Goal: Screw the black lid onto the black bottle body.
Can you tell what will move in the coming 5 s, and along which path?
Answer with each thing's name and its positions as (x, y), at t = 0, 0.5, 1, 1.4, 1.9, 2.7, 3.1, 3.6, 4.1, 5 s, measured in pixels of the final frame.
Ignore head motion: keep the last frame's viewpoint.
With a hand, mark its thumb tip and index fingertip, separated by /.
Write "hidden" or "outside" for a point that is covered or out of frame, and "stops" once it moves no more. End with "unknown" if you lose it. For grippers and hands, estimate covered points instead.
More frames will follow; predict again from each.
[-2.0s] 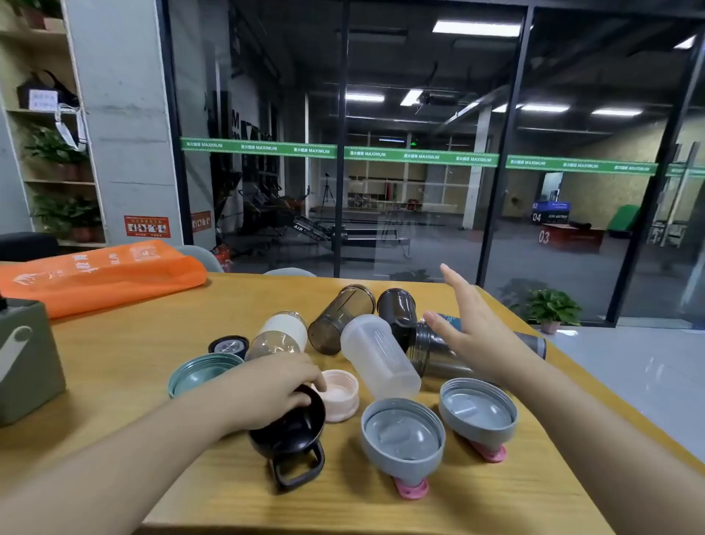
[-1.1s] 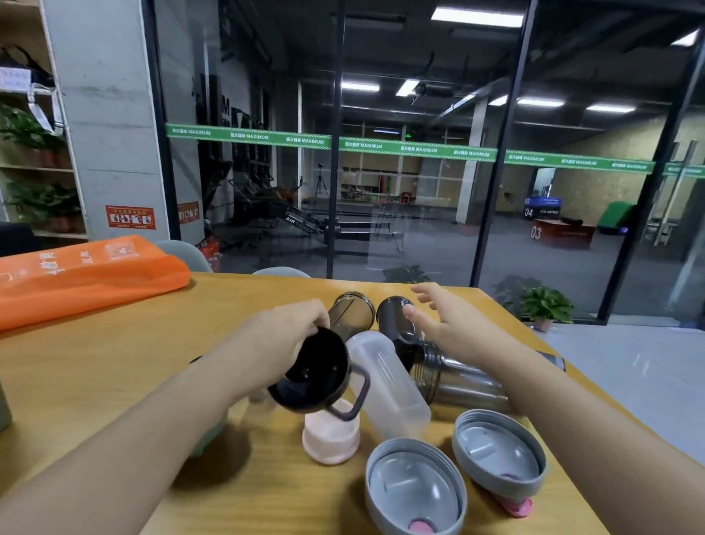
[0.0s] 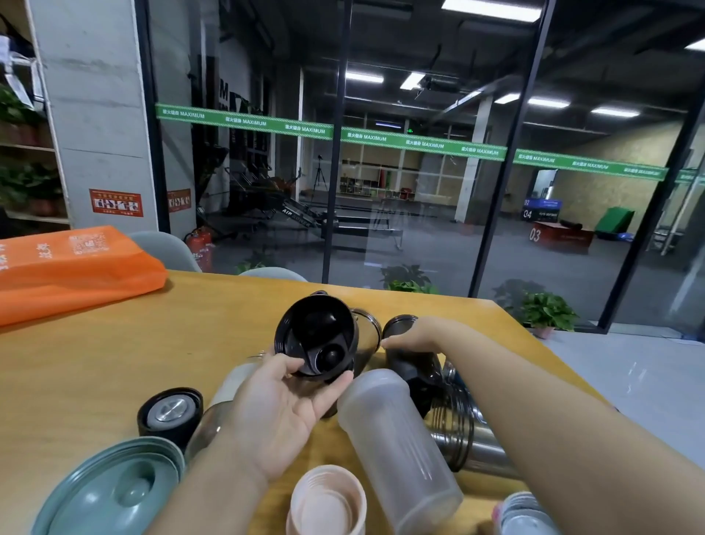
black lid with loop handle: (317, 336) (322, 332) (325, 334) (326, 333) (316, 332) (331, 355) (329, 355) (324, 351) (315, 351) (307, 347)
black sport bottle body: (412, 360) (413, 353) (417, 324) (435, 285) (422, 321) (403, 365) (412, 367) (421, 360) (409, 355) (407, 346)
left hand: (311, 359)/(319, 328) (284, 325)/(319, 321) (280, 325)/(323, 322) (291, 326)/(325, 321) (337, 351)/(310, 314) (371, 391)/(330, 332) (373, 391)/(329, 325) (369, 383)/(330, 325) (357, 372)/(325, 322) (350, 355)/(321, 320)
right hand: (376, 342)/(413, 340) (381, 332)/(415, 335) (402, 292)/(424, 306) (417, 271)/(448, 236) (425, 373)/(421, 279) (417, 419)/(385, 320) (415, 424)/(398, 295) (487, 401)/(453, 319) (472, 361)/(438, 357) (470, 375)/(450, 290)

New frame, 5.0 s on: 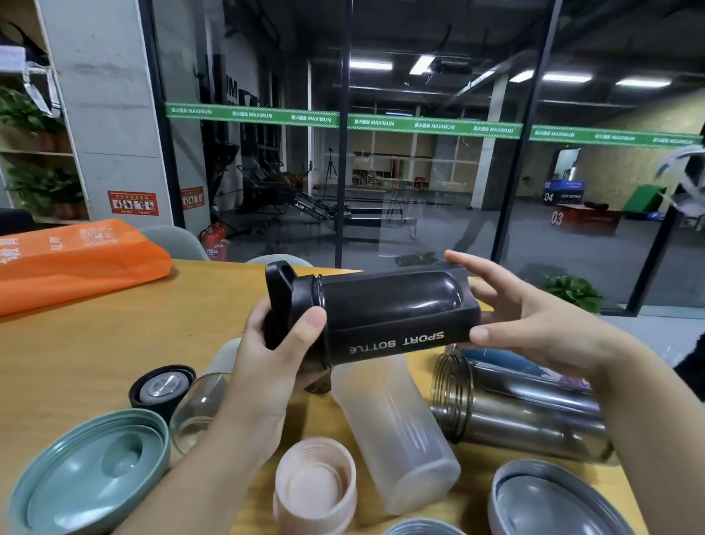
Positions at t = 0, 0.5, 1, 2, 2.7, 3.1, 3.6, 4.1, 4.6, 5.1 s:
black lid with loop handle: (291, 317) (325, 364) (344, 366) (339, 361) (321, 349) (338, 355) (361, 357) (348, 356) (267, 320) (365, 247)
left hand: (333, 323)/(308, 291) (337, 326)/(317, 306) (339, 331)/(325, 299) (347, 330)/(318, 298) (323, 311)/(316, 300) (343, 327)/(321, 300) (355, 351)/(321, 306) (358, 359)/(314, 300) (339, 333)/(277, 286) (329, 323)/(302, 275)
right hand: (465, 342)/(443, 253) (462, 313)/(440, 302) (467, 266)/(434, 311) (466, 274)/(469, 326) (463, 322)/(442, 262) (454, 282)/(462, 310) (472, 264)/(469, 317) (469, 256)/(482, 328) (377, 355)/(357, 241) (400, 304)/(411, 235)

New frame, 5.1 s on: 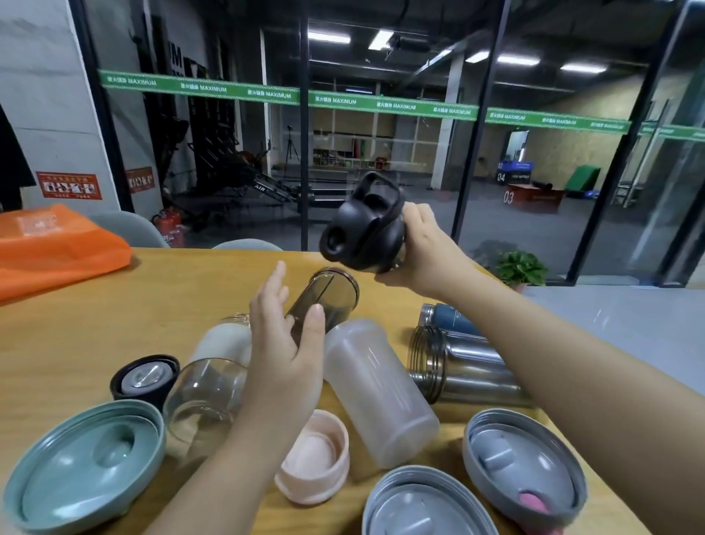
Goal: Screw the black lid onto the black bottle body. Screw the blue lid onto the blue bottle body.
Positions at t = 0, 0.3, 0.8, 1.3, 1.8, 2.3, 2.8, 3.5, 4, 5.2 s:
black lid with loop handle: (361, 229) (394, 230) (396, 244) stops
black sport bottle body: (391, 249) (390, 285) (390, 298) (404, 307) stops
blue thermos lid: (145, 379) (145, 379) (145, 379) (145, 379) (145, 379) (145, 381) (144, 382) (166, 317) (277, 266) (365, 357)
blue thermos bottle body: (455, 320) (455, 320) (455, 320) (455, 320) (491, 316) (519, 281) (453, 287) (414, 302) (471, 322) (508, 412)
left hand: (317, 302)/(289, 258) (329, 323)/(335, 293) (339, 331)/(349, 307) (344, 332)/(355, 307) (351, 336)/(362, 309) (252, 305)/(272, 266) (165, 372)/(210, 326) (179, 322)/(188, 293) (255, 244)/(260, 242) (388, 374)/(357, 309)
right hand: (378, 281)/(385, 215) (379, 289)/(390, 253) (381, 289)/(393, 267) (425, 324)/(437, 292) (449, 334)/(441, 290) (437, 303)/(427, 234) (363, 298)/(351, 226) (346, 312)/(324, 236) (385, 331)/(367, 249) (399, 384)/(380, 301)

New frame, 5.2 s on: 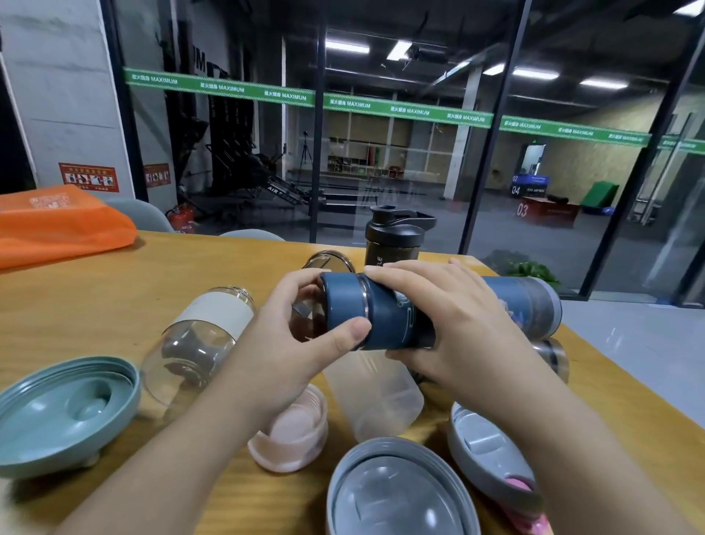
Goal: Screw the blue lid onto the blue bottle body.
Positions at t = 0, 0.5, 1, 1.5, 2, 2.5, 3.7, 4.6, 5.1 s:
blue thermos lid: (343, 311) (350, 317) (354, 317) (353, 322) (354, 318) (348, 325) (352, 320) (354, 318) (389, 285)
blue thermos bottle body: (463, 310) (466, 315) (468, 314) (468, 314) (467, 314) (462, 313) (465, 313) (468, 303) (453, 289)
left hand: (366, 330)/(343, 271) (359, 315)/(350, 260) (361, 344)/(352, 264) (345, 309)/(329, 241) (363, 346)/(359, 267) (348, 299)/(327, 259) (377, 335)/(351, 277) (372, 368)/(363, 262) (372, 348)/(351, 248)
right hand: (383, 353)/(366, 263) (390, 350)/(373, 269) (394, 351)/(376, 267) (394, 355)/(374, 270) (392, 354)/(373, 268) (386, 354)/(367, 270) (391, 356)/(371, 268) (394, 345)/(378, 264) (417, 322)/(423, 236)

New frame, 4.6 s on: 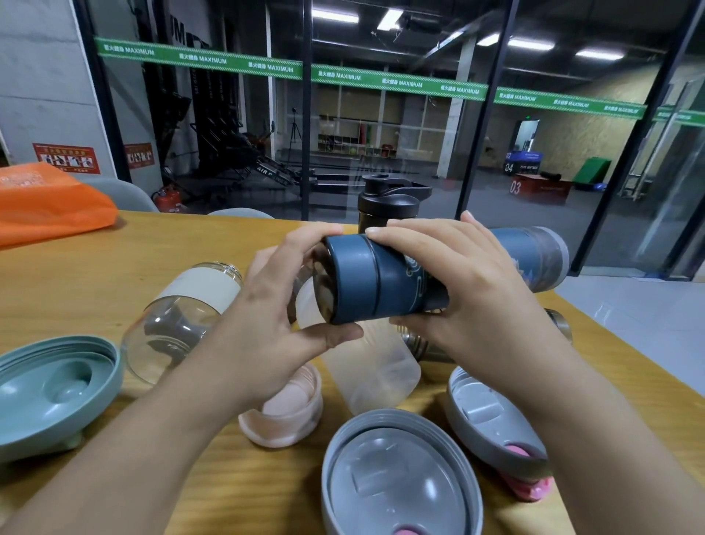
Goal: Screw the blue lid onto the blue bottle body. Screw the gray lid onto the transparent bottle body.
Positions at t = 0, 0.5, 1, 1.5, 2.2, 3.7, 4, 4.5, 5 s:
blue thermos lid: (346, 279) (384, 250) (458, 175) (477, 148) (479, 159) stops
blue thermos bottle body: hidden hidden (501, 159) (458, 208) (459, 220) (476, 205) stops
gray lid with pink cap: (400, 479) (400, 479) (400, 479) (400, 479) (400, 479) (400, 479) (400, 479) (400, 479) (404, 496)
transparent smoky MyProtein bottle body: (474, 340) (474, 340) (474, 340) (474, 340) (474, 340) (474, 340) (474, 340) (479, 328) (509, 294)
left hand: (367, 338)/(355, 225) (367, 318)/(342, 210) (348, 320)/(363, 296) (351, 325)/(366, 305) (357, 319)/(361, 304) (305, 444)/(316, 350) (314, 433)/(319, 340) (378, 374)/(348, 373) (377, 425)/(327, 433)
right hand: (390, 315)/(371, 229) (414, 292)/(419, 197) (445, 243)/(474, 153) (444, 202)/(492, 156) (444, 200)/(495, 177) (427, 245)/(468, 218) (423, 307)/(436, 248) (429, 352)/(425, 267) (443, 317)/(446, 221)

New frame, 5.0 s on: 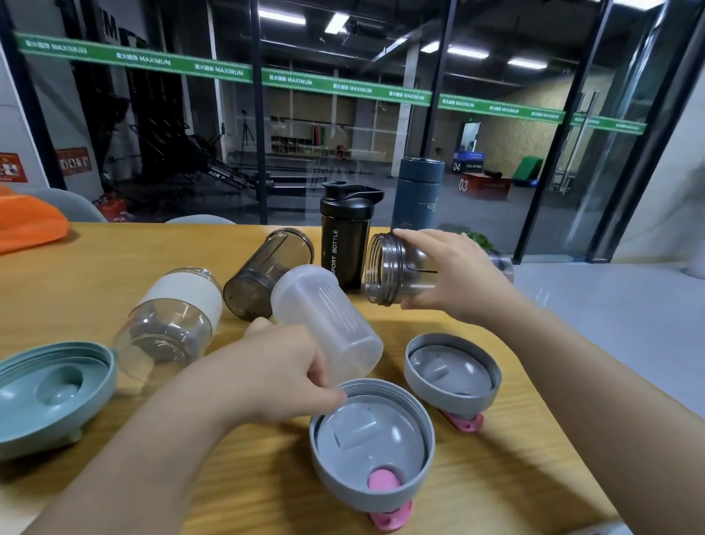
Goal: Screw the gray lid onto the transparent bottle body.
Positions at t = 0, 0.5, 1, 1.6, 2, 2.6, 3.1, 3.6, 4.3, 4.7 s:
gray lid with pink cap: (372, 443) (370, 351) (271, 233) (264, 235) (266, 235) (304, 248) (290, 262) (279, 261) (276, 269) (262, 275)
transparent smoky MyProtein bottle body: (435, 272) (435, 241) (397, 216) (377, 228) (373, 232) (382, 241) (375, 249) (372, 264) (367, 292) (354, 304)
left hand: (347, 390)/(306, 402) (332, 316)/(305, 344) (224, 248)/(238, 265) (231, 236)/(245, 235) (304, 258)/(240, 215) (318, 296)/(280, 250) (336, 290)/(246, 194) (319, 284)/(247, 187) (313, 272)/(247, 209) (297, 262)/(257, 231)
right hand: (396, 301)/(394, 221) (401, 276)/(408, 190) (373, 257)/(392, 165) (356, 288)/(368, 190) (347, 296)/(356, 199) (337, 304)/(347, 207) (326, 319)/(325, 222) (391, 230)/(407, 185) (413, 236)/(395, 271) (404, 269)/(392, 241)

